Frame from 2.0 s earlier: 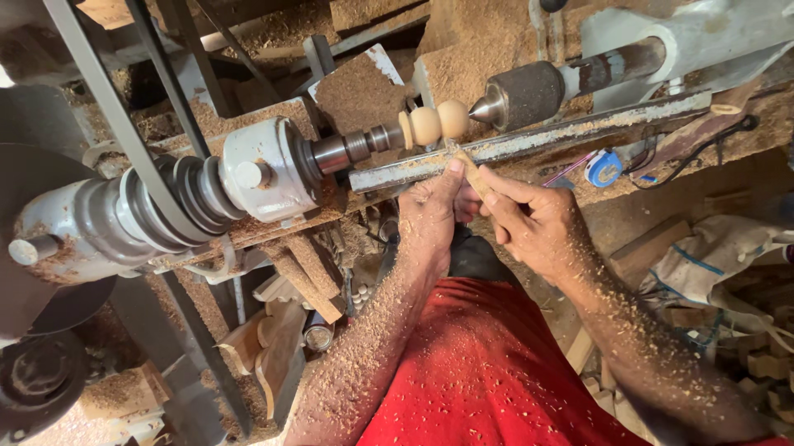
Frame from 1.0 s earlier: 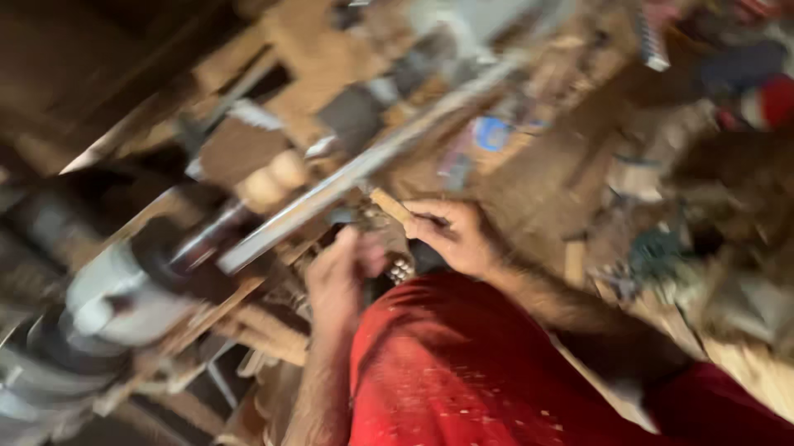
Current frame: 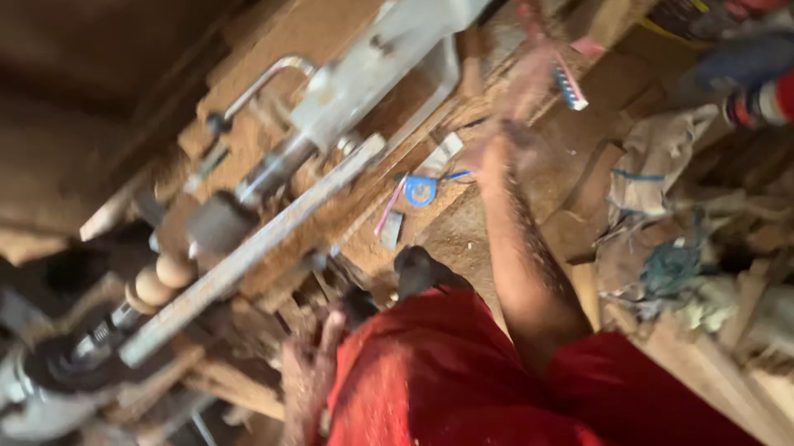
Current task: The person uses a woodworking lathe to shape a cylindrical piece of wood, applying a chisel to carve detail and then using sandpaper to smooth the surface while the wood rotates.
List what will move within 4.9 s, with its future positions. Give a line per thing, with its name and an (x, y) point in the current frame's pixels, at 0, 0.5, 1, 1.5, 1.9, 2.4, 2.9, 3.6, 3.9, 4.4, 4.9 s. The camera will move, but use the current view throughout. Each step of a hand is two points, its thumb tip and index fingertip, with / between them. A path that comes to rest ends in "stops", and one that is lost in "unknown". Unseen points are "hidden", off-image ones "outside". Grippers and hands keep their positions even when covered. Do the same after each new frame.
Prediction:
reddish-brown sandpaper: (526, 84) (216, 235) (198, 256) (207, 253) (195, 268) (188, 248) (208, 245) (218, 240) (200, 231) (155, 287) (189, 258)
left hand: (341, 316)/(341, 307) (149, 248)/(169, 202) (176, 255)/(183, 234) (168, 226)/(183, 219) (164, 242)/(164, 239) (135, 224)/(125, 211) (159, 212)/(155, 207) (161, 210)/(162, 197) (154, 221)/(159, 207) (126, 286)/(144, 265) (146, 249)/(155, 240)
right hand: (518, 120)/(530, 105) (243, 259)/(213, 233) (201, 279)/(166, 256) (195, 284)/(174, 252) (175, 285)/(177, 273) (165, 263)/(184, 266) (187, 252)/(201, 243) (193, 257)/(206, 237) (168, 255)/(182, 235) (165, 295)/(138, 280) (164, 277)/(163, 263)

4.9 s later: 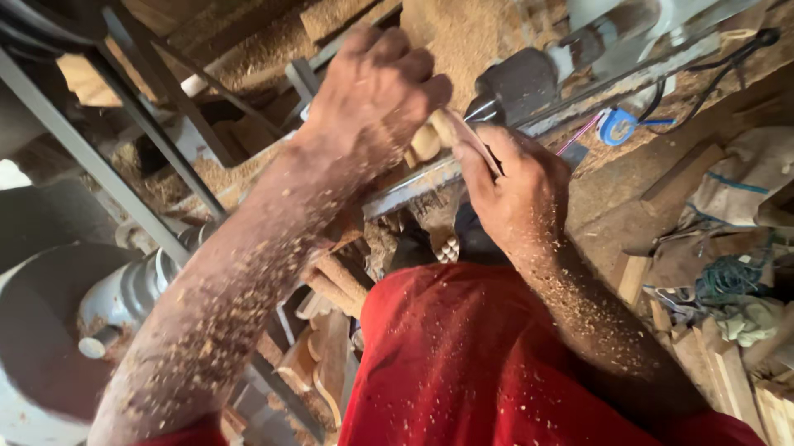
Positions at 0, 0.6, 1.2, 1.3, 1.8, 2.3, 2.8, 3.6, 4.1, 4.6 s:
reddish-brown sandpaper: (462, 134) (423, 157) (474, 119) (481, 113) (475, 111) (436, 136) (434, 121) (432, 157) (444, 145) (423, 147)
left hand: (406, 116)/(423, 106) (399, 144)/(389, 137) (429, 71)/(430, 64) (430, 69)/(430, 62) (426, 73)/(431, 65) (386, 141)/(403, 137) (396, 113)/(401, 113) (381, 130)/(379, 128) (416, 112)/(381, 98) (393, 131)/(406, 125)
right hand: (458, 150)/(464, 132) (441, 172)/(441, 153) (468, 122)/(486, 114) (470, 121)/(488, 109) (467, 122)/(476, 104) (449, 141)/(447, 116) (463, 147)/(454, 115) (431, 168)/(448, 159) (446, 154)/(471, 149) (445, 163)/(442, 138)

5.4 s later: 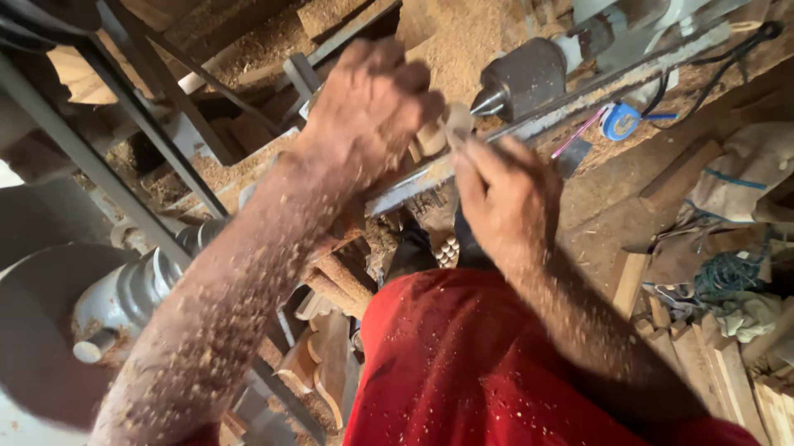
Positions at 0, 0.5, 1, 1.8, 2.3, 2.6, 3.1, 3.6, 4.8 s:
reddish-brown sandpaper: (452, 133) (480, 99) (416, 150) (429, 115) (577, 110) stops
small gray sandpaper: (572, 156) (572, 156) (572, 156) (572, 156) (572, 156) (592, 156) (445, 130) (456, 104) (441, 127)
left hand: (415, 105)/(420, 104) (432, 72)/(431, 64) (392, 131)/(401, 122) (421, 77)/(445, 49) (493, 200)/(494, 158) (523, 233)/(530, 200) (446, 121)/(449, 106) (453, 90)/(453, 92) (427, 125)/(420, 119)
right hand: (457, 151)/(461, 133) (472, 107)/(488, 105) (437, 167)/(432, 137) (463, 136)/(472, 124) (618, 151)/(611, 158) (590, 164)/(596, 170) (455, 138)/(468, 140) (452, 124)/(467, 132) (438, 144)/(455, 151)

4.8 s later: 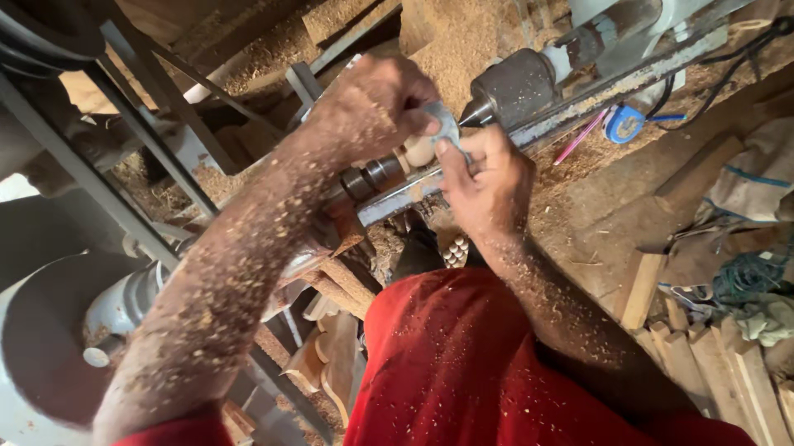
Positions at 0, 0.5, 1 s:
small gray sandpaper: (444, 128) (466, 100) (424, 134)
left hand: (428, 125)/(422, 119) (453, 105)/(438, 98) (412, 118)/(417, 119)
right hand: (439, 144)/(456, 150) (458, 118)/(474, 129) (440, 156)/(450, 162)

